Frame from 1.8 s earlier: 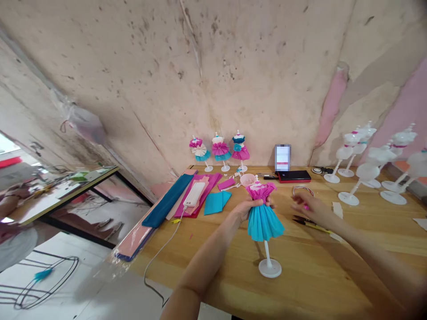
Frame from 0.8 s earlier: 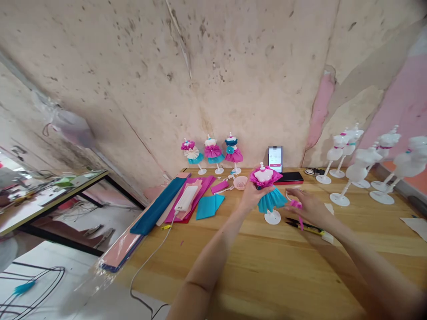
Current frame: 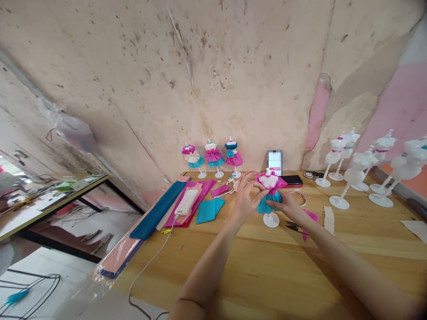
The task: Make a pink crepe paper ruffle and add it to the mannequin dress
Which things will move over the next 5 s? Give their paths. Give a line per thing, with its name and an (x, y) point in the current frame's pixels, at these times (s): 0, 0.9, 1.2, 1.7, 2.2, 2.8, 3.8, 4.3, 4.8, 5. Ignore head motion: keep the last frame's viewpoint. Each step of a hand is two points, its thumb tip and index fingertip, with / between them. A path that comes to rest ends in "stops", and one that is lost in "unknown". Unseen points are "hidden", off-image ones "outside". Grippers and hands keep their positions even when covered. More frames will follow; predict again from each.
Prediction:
mannequin with pink and turquoise paper dress: (270, 194) (272, 195) (277, 197) stops
small black thread snips: (295, 228) (293, 225) (308, 199) (304, 191) (299, 192) stops
left hand: (270, 192)/(266, 188) (279, 189)/(276, 187) (283, 194)/(280, 189) (289, 196)/(287, 192) (288, 195)/(287, 192) (287, 194)/(287, 193) stops
right hand: (269, 202)/(273, 200) (303, 231)/(293, 227) (314, 201)/(306, 197) (300, 198)/(301, 187) (296, 200)/(301, 189) (294, 198)/(300, 188) (292, 196)/(299, 189) (289, 197)/(297, 190) (289, 197)/(297, 191) (294, 196)/(300, 190)

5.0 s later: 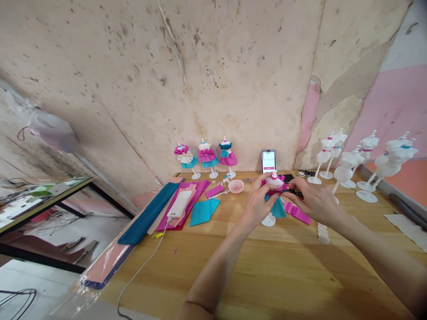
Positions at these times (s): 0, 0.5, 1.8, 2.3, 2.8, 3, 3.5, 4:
mannequin with pink and turquoise paper dress: (273, 196) (271, 197) (258, 215) (265, 225) stops
small black thread snips: (292, 191) (302, 217) (277, 191) (280, 194) (281, 199) stops
left hand: (280, 194)/(280, 190) (274, 201)/(257, 165) (254, 198)/(261, 197) (264, 206)/(266, 200) stops
right hand: (288, 194)/(294, 189) (297, 216)/(300, 211) (276, 196)/(278, 193) (279, 198)/(282, 194) (276, 203)/(280, 198) stops

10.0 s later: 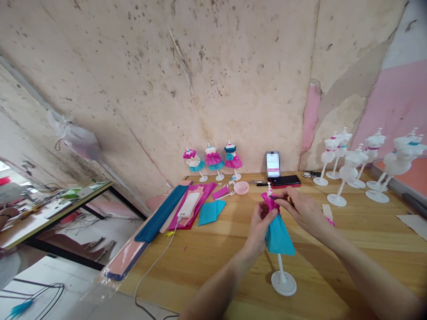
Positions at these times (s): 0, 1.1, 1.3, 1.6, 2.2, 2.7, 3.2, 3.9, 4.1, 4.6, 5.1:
mannequin with pink and turquoise paper dress: (278, 228) (270, 225) (270, 225) (269, 223) (269, 223) (271, 226) stops
small black thread snips: (282, 198) (287, 190) (280, 194) (279, 197) (279, 198) (279, 200) stops
left hand: (275, 211)/(273, 204) (268, 203)/(277, 206) (269, 205)/(277, 206) (268, 204)/(275, 204) (268, 205)/(274, 203) (270, 207)/(276, 205) (271, 207)/(276, 205) (273, 209)/(274, 204) (273, 208)/(272, 202) (273, 208)/(272, 202) (276, 210)/(273, 201)
right hand: (278, 200)/(281, 201) (290, 192)/(289, 193) (285, 197)/(283, 196) (284, 200)/(282, 197) (282, 202)/(282, 200) (281, 203)/(282, 200) (280, 202)/(284, 201) (280, 205)/(283, 202) stops

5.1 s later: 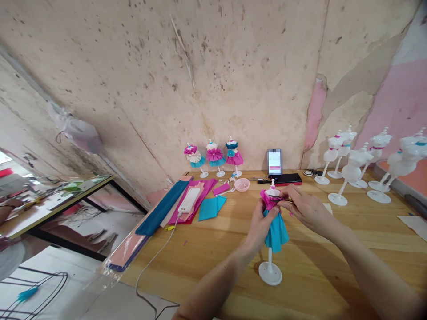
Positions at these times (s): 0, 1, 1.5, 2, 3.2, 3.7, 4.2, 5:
mannequin with pink and turquoise paper dress: (274, 223) (275, 224) (256, 204) (263, 193) (266, 190) (265, 192) (264, 191) (252, 211)
small black thread snips: (282, 199) (286, 197) (291, 209) hidden (295, 220) stops
left hand: (278, 207)/(274, 199) (278, 208)/(276, 199) (252, 188)/(256, 185) (262, 189)/(262, 180) (261, 179)/(263, 178) (259, 179)/(261, 176) (268, 187)/(252, 168) (241, 205)/(251, 197)
right hand: (281, 203)/(283, 200) (283, 200)/(286, 199) (293, 210)/(299, 208) unknown

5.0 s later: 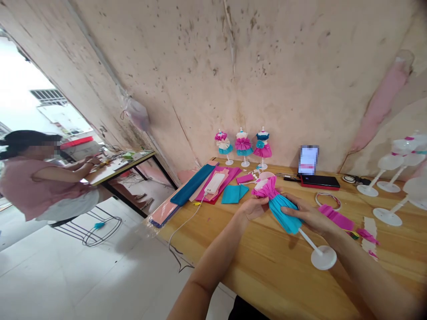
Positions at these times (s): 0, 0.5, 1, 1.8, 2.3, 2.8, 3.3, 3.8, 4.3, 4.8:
mannequin with pink and turquoise paper dress: (280, 207) (270, 196) (301, 213) (312, 200) (315, 206) (315, 210) (317, 211) (317, 211) (318, 211) (321, 213)
small black thread snips: (352, 235) (344, 219) (340, 211) (362, 190) (366, 197) (359, 201) (362, 202) (361, 202) (364, 202) (367, 203)
left hand: (271, 198)/(280, 192) (270, 202)/(263, 187) (305, 223)/(298, 200) (313, 205)/(313, 190) (311, 209)/(318, 197) (314, 213)/(321, 203) (318, 215)/(323, 204) (317, 216)/(322, 199) (316, 215)/(325, 198) (320, 217)/(330, 201)

